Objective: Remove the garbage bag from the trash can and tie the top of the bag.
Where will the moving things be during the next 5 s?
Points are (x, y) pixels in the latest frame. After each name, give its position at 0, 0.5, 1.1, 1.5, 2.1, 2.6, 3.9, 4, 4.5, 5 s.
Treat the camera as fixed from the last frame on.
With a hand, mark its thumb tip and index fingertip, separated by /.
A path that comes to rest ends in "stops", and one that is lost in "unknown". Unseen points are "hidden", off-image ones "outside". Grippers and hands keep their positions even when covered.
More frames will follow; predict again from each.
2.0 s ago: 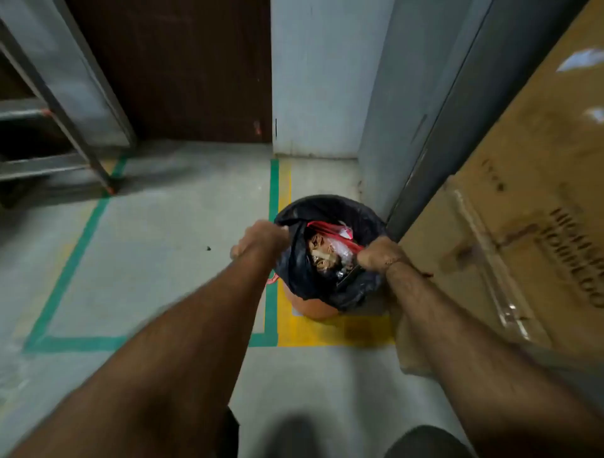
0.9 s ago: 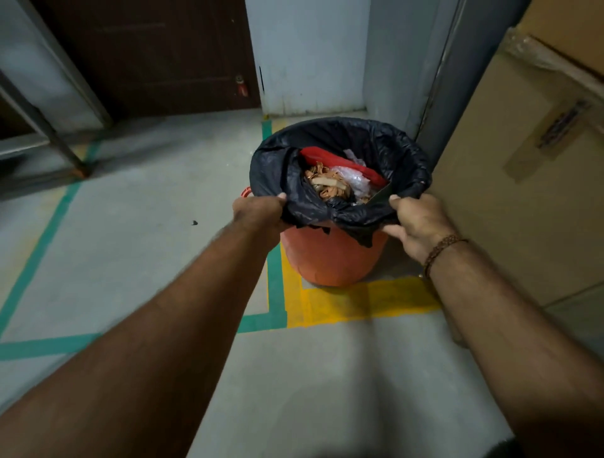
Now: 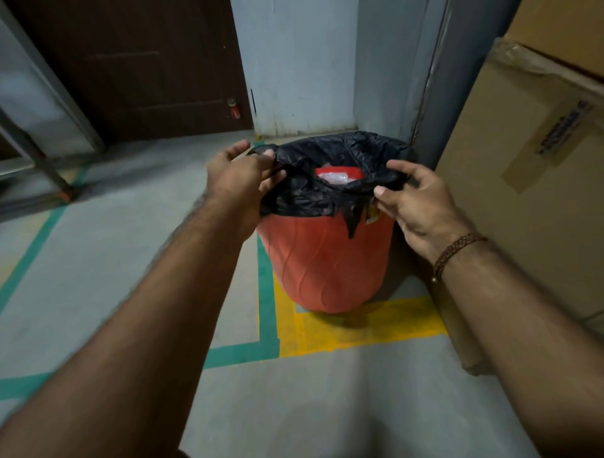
black garbage bag: (334, 178) (332, 179) (333, 177) (338, 173) (332, 171) (321, 172) (324, 160) (321, 160) (331, 171) (340, 178)
red plastic trash can: (328, 238) (330, 243) (325, 243) (328, 242) (328, 243) (328, 252) (336, 270) (334, 271) (324, 279) (325, 289)
left hand: (271, 158)/(255, 149) (320, 237)/(324, 203) (267, 138)/(267, 157) (345, 220)/(321, 151) (321, 217)/(281, 156) (309, 184)/(298, 191) (284, 183)/(294, 171) (287, 190)/(298, 174) (341, 184)/(322, 161) (347, 179)/(338, 172)
right hand: (373, 191)/(384, 164) (383, 190)/(394, 179) (381, 192)/(393, 184) (386, 194)/(399, 186) (375, 189)/(388, 187) (342, 169)/(350, 183) (385, 180)/(378, 162) (383, 182)/(376, 162) (362, 183)/(355, 163) (367, 191)/(373, 166)

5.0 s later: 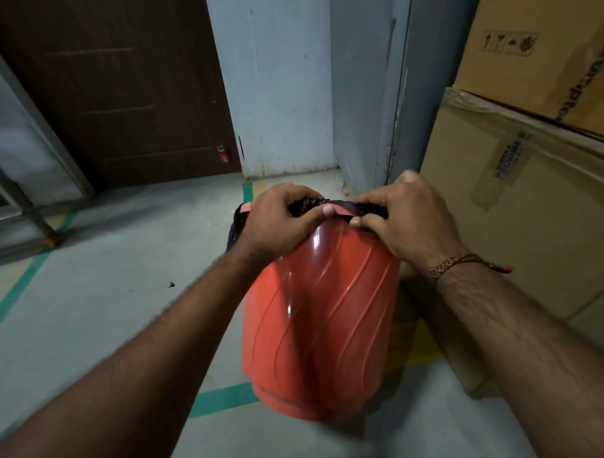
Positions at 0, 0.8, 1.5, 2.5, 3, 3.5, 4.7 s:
black garbage bag: (326, 204) (338, 210) (332, 209) (361, 202) (362, 203) (358, 196) (351, 189)
red plastic trash can: (319, 302) (313, 305) (311, 303) (316, 299) (313, 299) (332, 295) (325, 297)
left hand: (333, 204)/(324, 200) (328, 204)/(303, 217) (280, 163)/(295, 206) (332, 211)/(299, 210) (334, 215)/(311, 205) (328, 200)/(321, 188) (339, 206)/(325, 188)
right hand: (351, 214)/(355, 192) (349, 258)/(368, 224) (335, 249)/(346, 226) (375, 222)/(381, 203) (358, 235)/(387, 222) (349, 216)/(379, 217) (330, 225)/(361, 206)

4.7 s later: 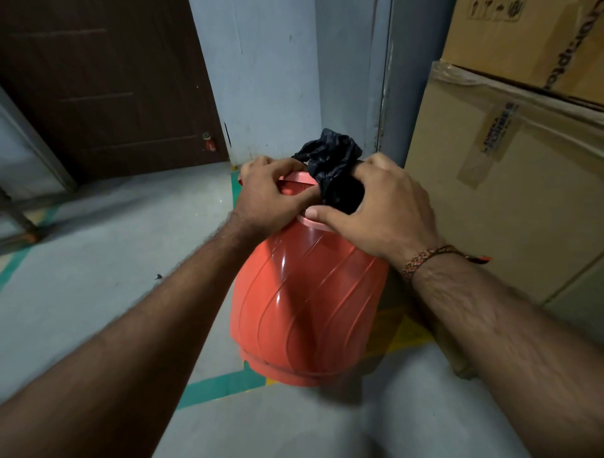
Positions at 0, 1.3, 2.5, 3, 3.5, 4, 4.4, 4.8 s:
black garbage bag: (332, 166) (332, 160) (318, 178) (315, 181) (303, 191) (326, 231) (326, 257) (325, 258)
red plastic trash can: (308, 280) (306, 276) (295, 276) (292, 278) (301, 276) (310, 286) (315, 289) (315, 289)
left hand: (321, 184)/(306, 168) (327, 184)/(314, 185) (287, 175)/(273, 182) (255, 168)/(247, 187) (252, 180)/(235, 206) (264, 252)/(257, 250) (265, 253)/(255, 249) (279, 247)/(276, 242)
right hand: (310, 203)/(343, 184) (370, 181)/(356, 192) (381, 180)/(383, 175) (395, 220)/(388, 246) (379, 223)/(392, 209) (394, 234)/(397, 220) (408, 238)/(409, 230) (397, 207)/(391, 200)

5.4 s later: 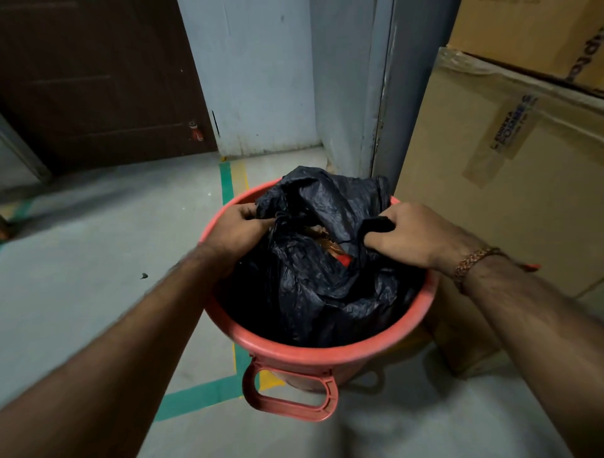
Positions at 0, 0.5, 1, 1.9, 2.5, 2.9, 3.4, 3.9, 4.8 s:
black garbage bag: (321, 269) (306, 276) (302, 284) (322, 283) (314, 281) (314, 285) stops
left hand: (281, 222)/(282, 222) (285, 223)/(281, 206) (283, 212)/(299, 222) (290, 210)/(292, 223) (264, 208)/(266, 215) (305, 220)/(310, 227) (288, 204)/(287, 221) (311, 221)/(315, 230) (315, 232)/(327, 235)
right hand: (365, 239)/(381, 247) (337, 266)/(348, 271) (333, 263)/(321, 261) (350, 280)/(349, 228) (314, 241)/(335, 226) (349, 220)/(354, 226) (329, 265)/(321, 250) (352, 226)/(343, 220) (322, 235)/(331, 229)

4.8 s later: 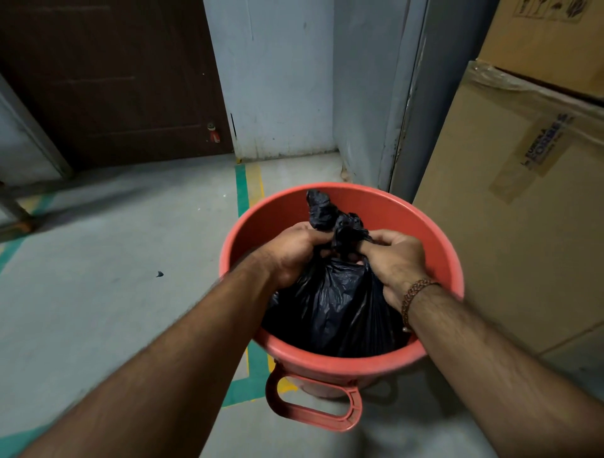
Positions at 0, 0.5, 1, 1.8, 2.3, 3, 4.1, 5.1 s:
left hand: (340, 241)/(353, 245) (341, 255)/(351, 246) (326, 239)/(337, 257) (353, 266)/(340, 231) (339, 268)/(340, 246) (343, 260)/(337, 244) (338, 252)/(338, 240) (321, 245)/(328, 239)
right hand: (345, 243)/(354, 238) (331, 267)/(329, 249) (322, 258)/(324, 248) (343, 230)/(340, 236) (356, 238)/(389, 235) (351, 238)/(347, 230) (359, 254)/(338, 245) (357, 247)/(348, 253)

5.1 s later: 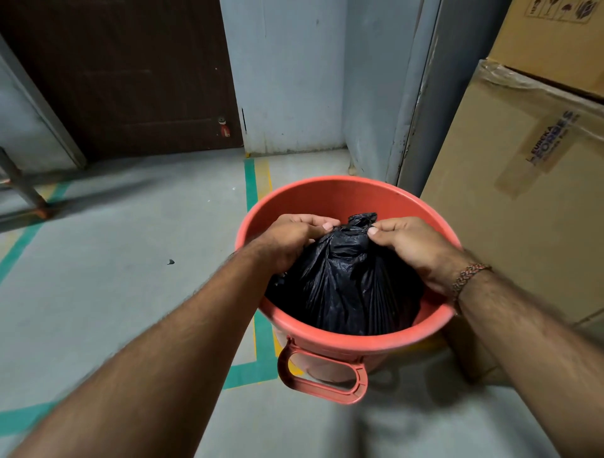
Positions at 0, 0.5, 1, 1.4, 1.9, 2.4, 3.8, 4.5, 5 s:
left hand: (331, 234)/(338, 228) (330, 223)/(333, 216) (323, 220)/(324, 215) (306, 215)/(305, 207) (289, 226)/(307, 213) (305, 204)/(307, 199) (307, 207)/(304, 205) (341, 208)/(338, 208) (336, 210)/(343, 226)
right hand: (366, 236)/(357, 241) (390, 219)/(387, 226) (400, 231)/(397, 221) (433, 248)/(424, 230) (405, 214)/(397, 225) (395, 206)/(381, 215) (397, 216)/(381, 224) (345, 223)/(336, 217) (341, 217)/(330, 224)

